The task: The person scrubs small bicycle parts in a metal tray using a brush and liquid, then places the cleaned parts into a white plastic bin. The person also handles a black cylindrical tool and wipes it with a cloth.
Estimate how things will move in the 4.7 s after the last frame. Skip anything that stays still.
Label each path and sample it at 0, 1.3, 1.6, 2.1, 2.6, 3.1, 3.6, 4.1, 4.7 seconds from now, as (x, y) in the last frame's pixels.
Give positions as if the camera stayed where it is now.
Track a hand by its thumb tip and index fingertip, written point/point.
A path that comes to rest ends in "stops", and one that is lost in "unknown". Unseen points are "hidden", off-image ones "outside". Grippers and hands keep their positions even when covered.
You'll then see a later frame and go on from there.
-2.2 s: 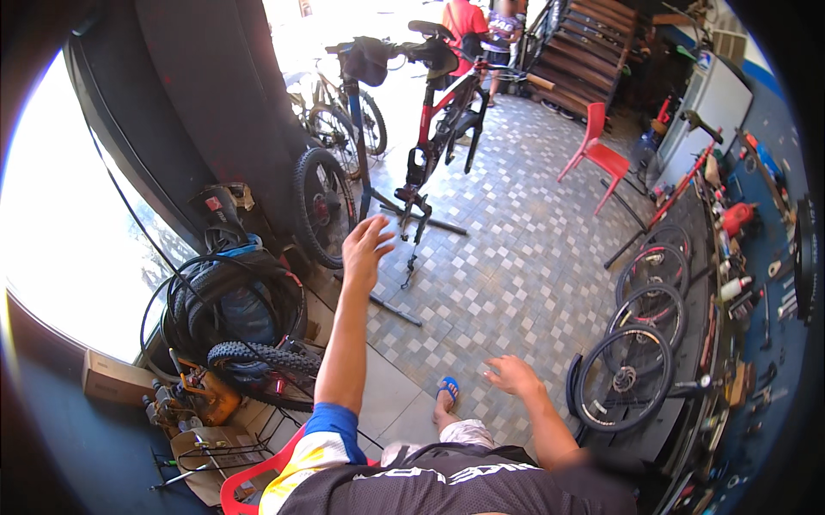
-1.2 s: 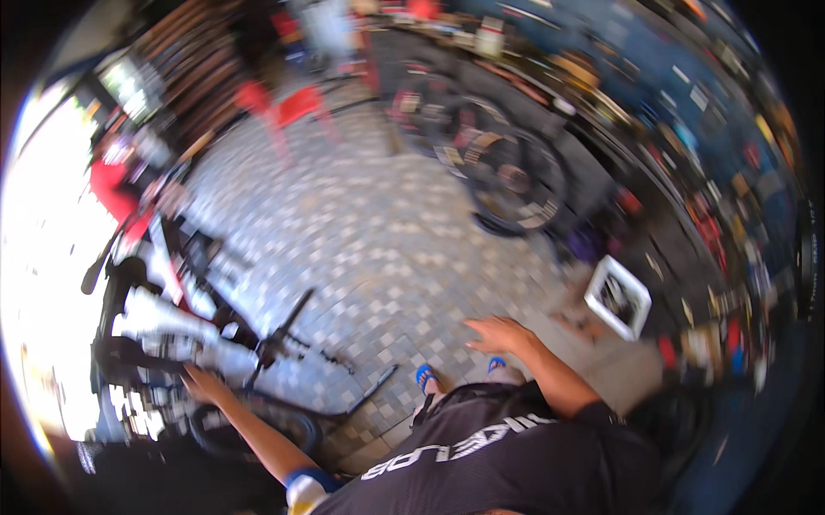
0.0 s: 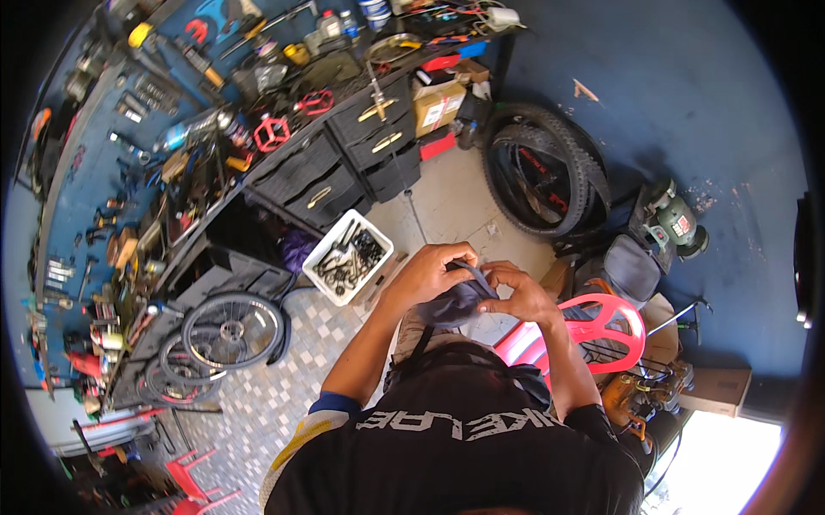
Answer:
grey-purple cloth: (454, 303) (387, 65) (399, 32) (368, 14) (380, 8) (408, 1) (431, 17) (431, 16) outside
black cylindrical tube tool: hidden hidden hidden hidden hidden hidden hidden (275, 79) (318, 161)
black crank arm with spindle and red pedal: (262, 118) (262, 118) (262, 118) (262, 118) (262, 118) (262, 118) hidden hidden (295, 103)
left hand: (469, 277)/(470, 264) (393, 92)/(395, 94) (416, 80)/(402, 76) (343, 39)/(359, 30) (312, 53)/(342, 23) (405, 33)/(394, 35) (296, 90)/(292, 84) (285, 77)/(269, 73) (299, 165)/(296, 172)
right hand: (480, 311)/(494, 291) (388, 91)/(382, 87) (406, 62)/(395, 59) (353, 65)/(339, 59) (375, 31)/(367, 40) (417, 11)/(413, 9) (449, 33)/(439, 21) (443, 17)/(436, 11) (299, 112)/(299, 115)

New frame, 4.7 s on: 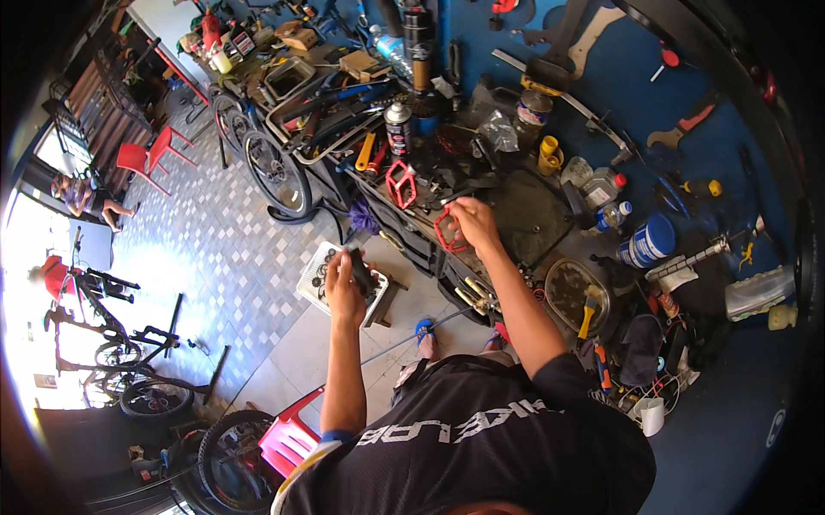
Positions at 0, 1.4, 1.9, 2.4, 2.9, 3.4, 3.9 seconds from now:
black cylindrical tube tool: (362, 273) (395, 293) (388, 299) (396, 293) (374, 317) (387, 311) (400, 303)
black crank arm with spindle and red pedal: (469, 191) (477, 177) (469, 152) (473, 171) (468, 174) (468, 173) (488, 165)
left hand: (344, 257)/(347, 249) (377, 278)/(395, 272) (370, 286)/(385, 279) (380, 278)/(395, 273) (357, 305)/(369, 298) (375, 299)/(382, 290) (400, 288)/(404, 278)
right hand: (449, 206)/(454, 203) (462, 165)/(478, 145) (465, 152)/(475, 132) (481, 152)/(483, 153) (487, 191)/(488, 181) (456, 167)/(478, 151) (489, 153)/(489, 147)

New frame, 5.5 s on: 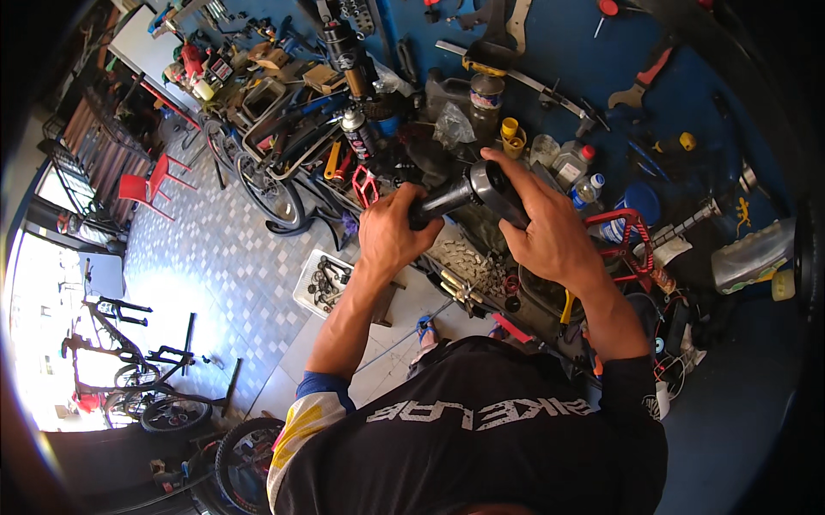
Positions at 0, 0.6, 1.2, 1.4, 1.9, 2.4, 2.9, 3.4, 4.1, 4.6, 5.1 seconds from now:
black cylindrical tube tool: (423, 211) (431, 205) (440, 214) (440, 212) (439, 214) (435, 218) (441, 225) (440, 211) (447, 224) (457, 198) (469, 194)
black crank arm with spindle and red pedal: (500, 196) (512, 186) (526, 193) (541, 192) (526, 190) (521, 193) (525, 187) (529, 185) (533, 179) (562, 167) (598, 196)
left hand: (434, 218)/(419, 193) (443, 213)/(427, 190) (446, 220)/(440, 207) (449, 220)/(440, 203) (448, 223)/(437, 198) (443, 228)/(433, 207) (445, 233)/(438, 214) (447, 220)/(439, 203) (446, 228)/(441, 206) (477, 209)/(463, 192) (483, 207)/(471, 184)
right hand: (509, 214)/(493, 146) (520, 209)/(505, 141) (537, 216)/(518, 146) (545, 217)/(530, 143) (535, 214)/(515, 144) (531, 217)/(507, 148) (542, 212)/(507, 152) (546, 215)/(512, 147) (544, 200)/(514, 139) (564, 191)/(553, 137) (594, 218)/(603, 170)

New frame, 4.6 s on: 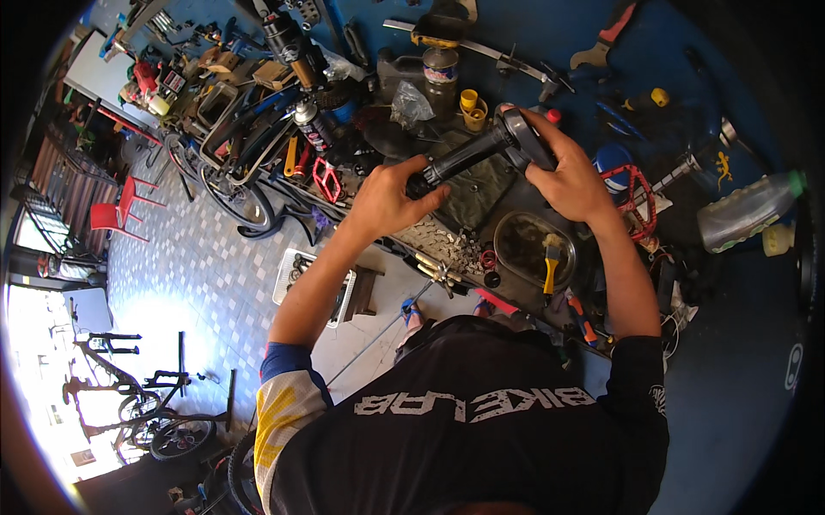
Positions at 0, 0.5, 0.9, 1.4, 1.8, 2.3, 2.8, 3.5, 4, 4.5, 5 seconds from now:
black cylindrical tube tool: (420, 184) (433, 178) (442, 173) (482, 167) (492, 172) (487, 174) (482, 175) (445, 191) (449, 178) (441, 174) (451, 195)
black crank arm with spindle and red pedal: (527, 139) (568, 165) (595, 172) (541, 176) (550, 172) (564, 173) (545, 167) (550, 164) (526, 165) (516, 160) (524, 158)
left hand: (442, 193)/(425, 177) (450, 188)/(436, 166) (459, 184)/(454, 161) (464, 151)/(468, 125) (475, 174)/(476, 142) (436, 189)/(439, 164) (496, 201)/(486, 161) (476, 208)/(462, 176) (469, 186)/(450, 162) (452, 182)/(440, 160) (457, 202)/(444, 183)
right hand: (533, 164)/(514, 109) (567, 188)/(572, 137) (571, 183)/(583, 163) (513, 183)/(520, 164) (517, 182)/(520, 173) (546, 179)/(546, 178) (521, 168)/(522, 168) (540, 176)/(549, 151) (528, 189)/(536, 151) (518, 184)/(524, 146) (537, 189)/(535, 151)

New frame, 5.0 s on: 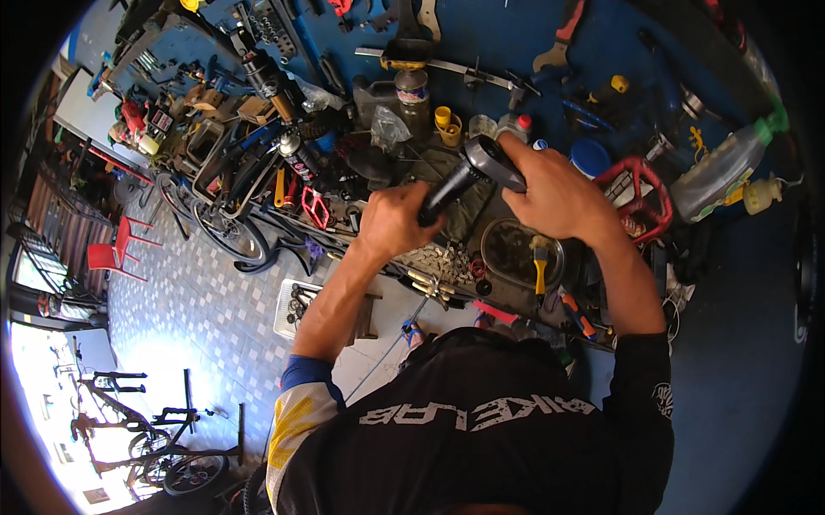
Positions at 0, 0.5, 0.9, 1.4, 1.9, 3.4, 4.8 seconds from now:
black cylindrical tube tool: (432, 207) (420, 199) (406, 226) (393, 252) (377, 270) (512, 255) (480, 258)
black crank arm with spindle and red pedal: (495, 164) (508, 148) (518, 152) (425, 137) (410, 152) (424, 174) (424, 174)
orange and blue screwdriver: (576, 314) (576, 314) hidden hidden hidden hidden (588, 290)
left hand: (438, 214)/(424, 197) (444, 212)/(421, 199) (444, 211)/(411, 196) (412, 245)/(399, 244) (386, 281)/(362, 245) (511, 248)/(500, 232) (470, 240)/(489, 246)
right hand: (509, 189)/(503, 154) (510, 170)/(505, 149) (514, 166)/(518, 146) (418, 148)/(422, 140) (400, 170)/(405, 146) (522, 266)/(528, 241) (568, 313)/(574, 293)

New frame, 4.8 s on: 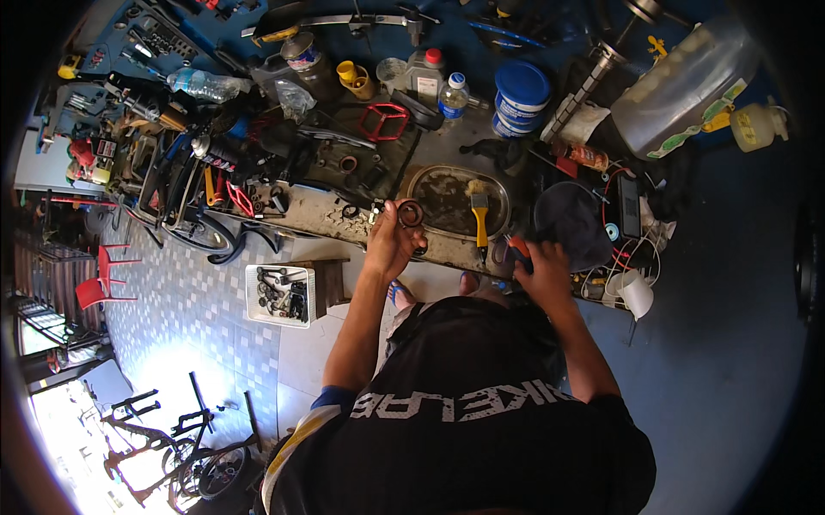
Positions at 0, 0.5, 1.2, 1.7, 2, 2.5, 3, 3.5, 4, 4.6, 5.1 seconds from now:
black cylindrical tube tool: (410, 215) (423, 206) (330, 194) (329, 187) (371, 177) stops
orange and blue screwdriver: (520, 250) (514, 241) (525, 243) (516, 255) (538, 270) stops
yellow-handled brush: (480, 216) (480, 216) (480, 216) (480, 216) (480, 216) (491, 202) (500, 195) (501, 184) (495, 183) (487, 185) (493, 188)
oval metal tray: (456, 202) (456, 202) (456, 202) (456, 202) (458, 199) (454, 201) (447, 193) stops
left hand: (386, 201)/(413, 203) (407, 182)/(429, 198) (347, 187)/(332, 182) (347, 181)/(332, 174) (436, 218)/(419, 201) (413, 192)/(405, 185) (404, 184)/(396, 172) (401, 180)/(394, 168) (418, 194)/(421, 185) (424, 189)/(426, 184) (425, 182)/(426, 180)
right hand: (522, 263)/(527, 240) (459, 233)/(460, 211) (521, 252)/(533, 226) (517, 260)/(524, 241) (495, 261)/(482, 236) (502, 225)/(500, 207) (506, 204)/(511, 187) (506, 192)/(512, 175) (501, 189)/(507, 173) (491, 190)/(497, 175) (487, 192)/(502, 180)

